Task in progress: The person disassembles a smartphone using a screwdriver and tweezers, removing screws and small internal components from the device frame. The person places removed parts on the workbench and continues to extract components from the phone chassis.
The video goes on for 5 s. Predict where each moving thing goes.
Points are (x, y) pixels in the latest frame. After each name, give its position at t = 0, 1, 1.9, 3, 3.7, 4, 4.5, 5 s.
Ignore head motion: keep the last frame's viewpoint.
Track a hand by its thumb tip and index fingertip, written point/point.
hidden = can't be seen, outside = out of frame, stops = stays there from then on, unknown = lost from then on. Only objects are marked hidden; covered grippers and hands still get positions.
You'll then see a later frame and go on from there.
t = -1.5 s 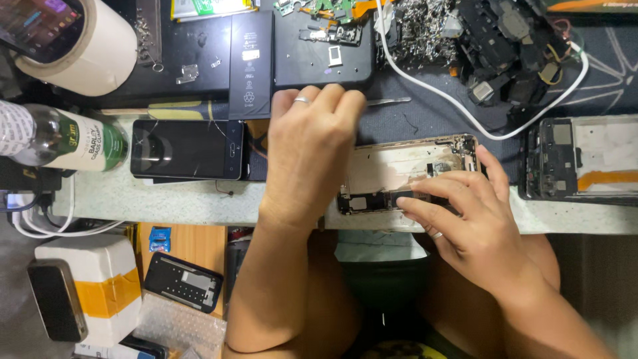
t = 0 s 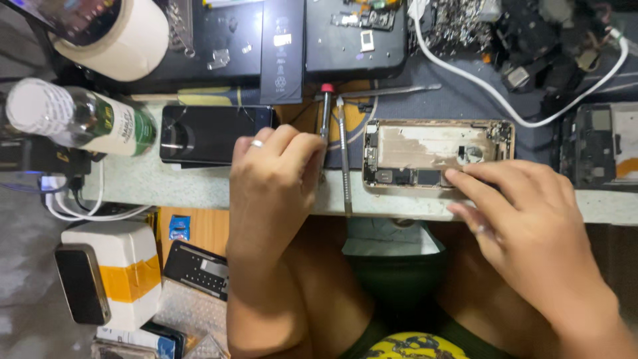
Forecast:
red-capped screwdriver: (325, 125) (326, 125) (344, 114) (322, 134) (332, 134) (343, 136) (347, 132) (349, 131)
open gold phone chassis: (439, 155) (426, 148) (428, 151) (433, 146) (427, 146) (427, 148) (430, 148) (436, 154)
phone logic board: (451, 177) (451, 177) (451, 177) (451, 177) (448, 167) (452, 160) (457, 170) (462, 174)
left hand: (327, 146)/(320, 145) (353, 155)/(332, 163) (336, 159)/(314, 110) (345, 153)/(331, 129) (356, 160)/(342, 133) (359, 163)/(349, 133) (364, 160)/(353, 131) (366, 160)/(355, 132)
right hand: (460, 213)/(456, 179) (436, 187)/(433, 162) (439, 190)/(441, 157) (496, 174)/(492, 137) (473, 177)/(464, 134) (475, 169)/(467, 128) (477, 186)/(461, 149) (486, 193)/(471, 157)

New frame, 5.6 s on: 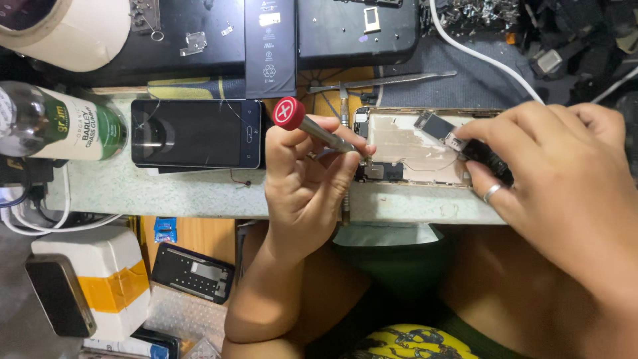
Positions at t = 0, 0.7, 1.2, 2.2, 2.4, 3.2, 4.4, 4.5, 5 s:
red-capped screwdriver: (321, 134) (329, 155) (361, 161) (395, 161) (417, 159) (391, 145) (396, 154) (392, 156) (390, 154)
phone logic board: (461, 143) (440, 126) (435, 126) stops
left hand: (353, 158)/(328, 133) (361, 169)/(331, 145) (378, 171)/(361, 120) (418, 182)/(420, 164) (432, 186)/(439, 143) (417, 162)/(419, 132) (413, 163)/(426, 146) (413, 163)/(427, 146) (407, 165)/(421, 145)
right hand: (469, 169)/(467, 136) (421, 169)/(420, 150) (420, 163)/(426, 147) (419, 167)/(425, 151) (422, 168)/(427, 150) (423, 166)/(429, 153) stops

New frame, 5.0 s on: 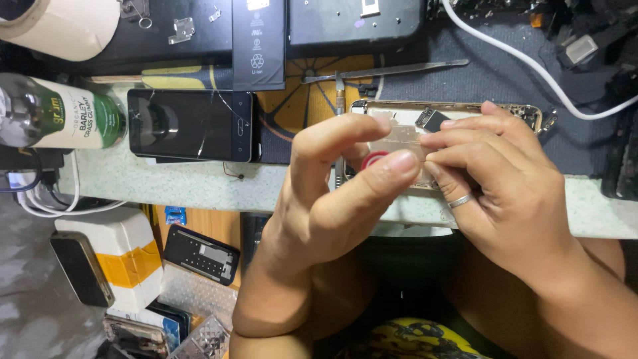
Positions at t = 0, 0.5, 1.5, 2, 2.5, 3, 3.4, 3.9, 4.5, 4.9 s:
red-capped screwdriver: (375, 163) (368, 147) (372, 174) (373, 174) (364, 175) (363, 170) (363, 169) (363, 173) (381, 168) (318, 144)
left hand: (400, 172)/(403, 160) (398, 160)/(392, 143) (405, 182)/(409, 169) (405, 182)/(413, 173) (395, 180)/(395, 170) (397, 173)/(398, 164) (399, 174)/(400, 162) (405, 172)/(355, 154) (415, 173)/(382, 144) (353, 149)/(263, 120)
right hand: (427, 168)/(436, 158) (426, 167)/(438, 159) (422, 175)/(428, 154) (425, 176)/(426, 155) (419, 168)/(426, 151) (415, 172)/(414, 149) (415, 171)/(416, 150) (416, 176)/(422, 149) (428, 172)/(433, 155) (430, 162)/(422, 143)

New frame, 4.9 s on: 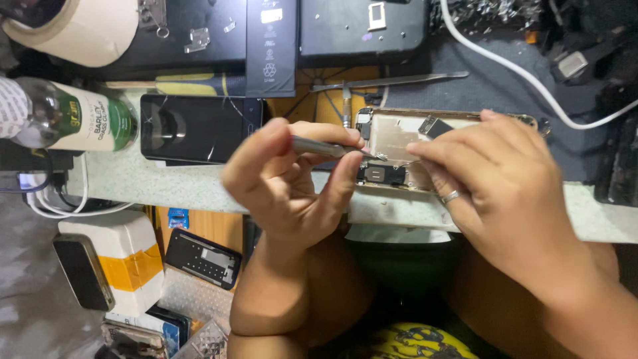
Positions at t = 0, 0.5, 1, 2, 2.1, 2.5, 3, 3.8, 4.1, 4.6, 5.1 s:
red-capped screwdriver: (324, 149) (303, 151) (303, 154) (305, 153) (307, 154) (311, 157) (306, 159) (313, 162) (313, 163) (309, 167) (315, 171)
open gold phone chassis: (447, 155) (435, 150) (435, 151) (431, 151) (434, 151) stops
left hand: (356, 154)/(276, 124) (341, 162)/(252, 131) (346, 159)/(258, 129) (337, 158)/(281, 134) (341, 157)/(292, 135) (349, 156)/(303, 143) (342, 158)/(306, 141) (351, 161)/(319, 151) (351, 162)/(320, 153) (353, 164)/(317, 154) (344, 166)/(299, 150)
right hand: (428, 169)/(420, 150) (410, 169)/(414, 159) (407, 163)/(412, 156) (400, 165)/(401, 154) (402, 163)/(405, 155) (402, 162)/(405, 155) (402, 163)/(407, 156) (404, 163)/(409, 155) (404, 164)/(409, 157) (405, 161)/(413, 154) (402, 157)/(412, 150)

